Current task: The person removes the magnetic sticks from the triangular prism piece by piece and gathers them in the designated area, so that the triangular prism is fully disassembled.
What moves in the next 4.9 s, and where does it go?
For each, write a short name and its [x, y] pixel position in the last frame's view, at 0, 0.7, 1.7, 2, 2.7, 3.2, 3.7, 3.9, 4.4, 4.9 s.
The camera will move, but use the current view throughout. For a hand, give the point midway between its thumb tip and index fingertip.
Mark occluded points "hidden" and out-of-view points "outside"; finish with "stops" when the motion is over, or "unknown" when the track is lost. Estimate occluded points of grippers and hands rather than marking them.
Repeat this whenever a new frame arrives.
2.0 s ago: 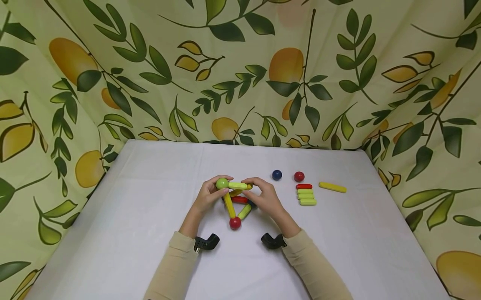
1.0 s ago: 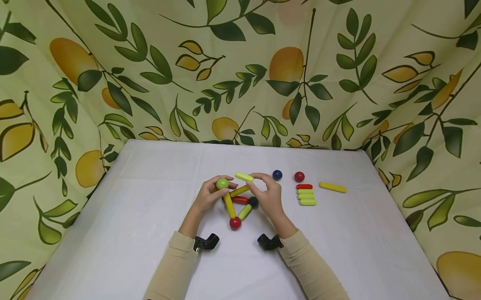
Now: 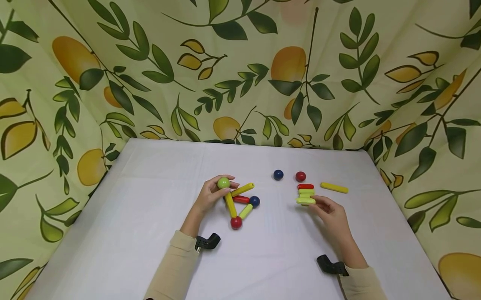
long yellow magnetic stick: [243, 189] [243, 189] [243, 189] [243, 189] [245, 190] [249, 189] [285, 185] [306, 182] [334, 189] [335, 193]
left hand: [233, 185] [233, 185] [234, 184] [234, 184] [235, 184] [235, 184] [231, 191] [235, 193] stops
right hand: [314, 203] [320, 210] [284, 200] [262, 193] [251, 189] [259, 189] [296, 186] [319, 184] [348, 192] [352, 196]

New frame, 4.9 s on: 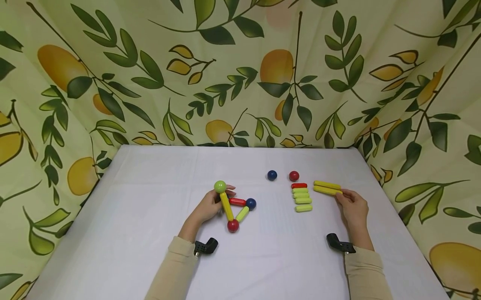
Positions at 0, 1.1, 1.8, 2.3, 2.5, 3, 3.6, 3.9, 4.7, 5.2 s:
dark blue magnetic ball: [251, 203] [251, 203] [251, 203] [252, 204] [254, 202] [257, 185] [255, 180] stops
right hand: [344, 192] [287, 193] [250, 205] [249, 207] [252, 204] [256, 185] [256, 179] [255, 180] [252, 180] [228, 184]

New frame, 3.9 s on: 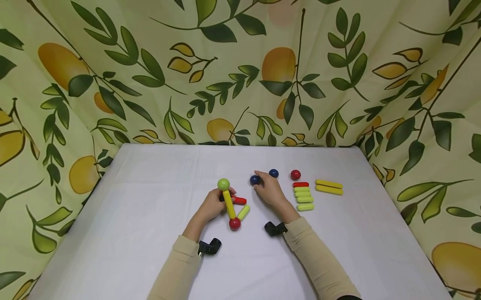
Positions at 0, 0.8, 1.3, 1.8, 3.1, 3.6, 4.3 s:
light green magnetic ball: [223, 184] [223, 184] [223, 184] [224, 184] [230, 183] [243, 182] [267, 182]
right hand: [257, 179] [253, 179] [229, 183] [225, 185] [231, 185] [245, 182] [269, 182]

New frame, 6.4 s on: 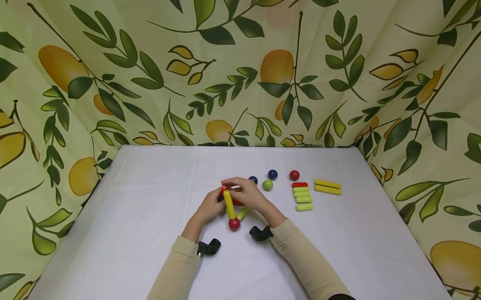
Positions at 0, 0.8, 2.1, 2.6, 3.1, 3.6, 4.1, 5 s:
short red magnetic stick: [224, 189] [231, 188] [302, 208] stops
right hand: [226, 188] [232, 188] [309, 208] [314, 210] [318, 208] [288, 200] [241, 200] [228, 198]

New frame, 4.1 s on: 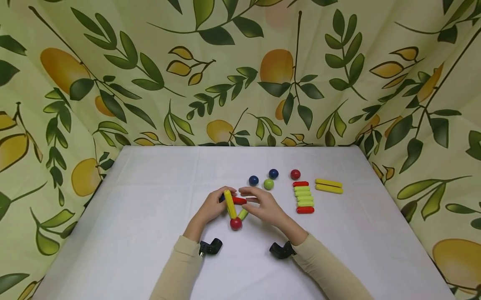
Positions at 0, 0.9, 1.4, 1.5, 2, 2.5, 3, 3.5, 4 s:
long yellow magnetic stick: [231, 204] [232, 204] [235, 204] [236, 204] [239, 195] [267, 186] [317, 186] [331, 194] [331, 195]
right hand: [242, 199] [229, 198] [235, 197] [236, 196] [245, 190] [277, 182] [330, 185] [345, 193] [347, 196]

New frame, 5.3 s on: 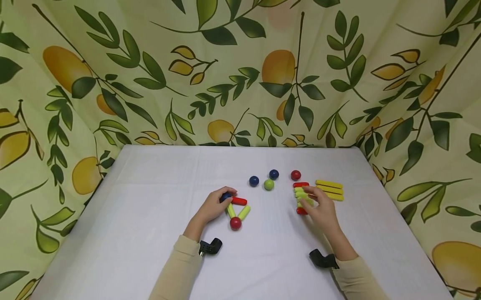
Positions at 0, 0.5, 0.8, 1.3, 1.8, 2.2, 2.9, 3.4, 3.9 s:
short light green magnetic stick: [244, 212] [244, 212] [244, 212] [245, 213] [247, 215] [248, 210] [275, 210] [302, 218] [309, 221]
right hand: [305, 196] [260, 209] [250, 210] [247, 213] [249, 215] [252, 212] [280, 212] [309, 219] [317, 224]

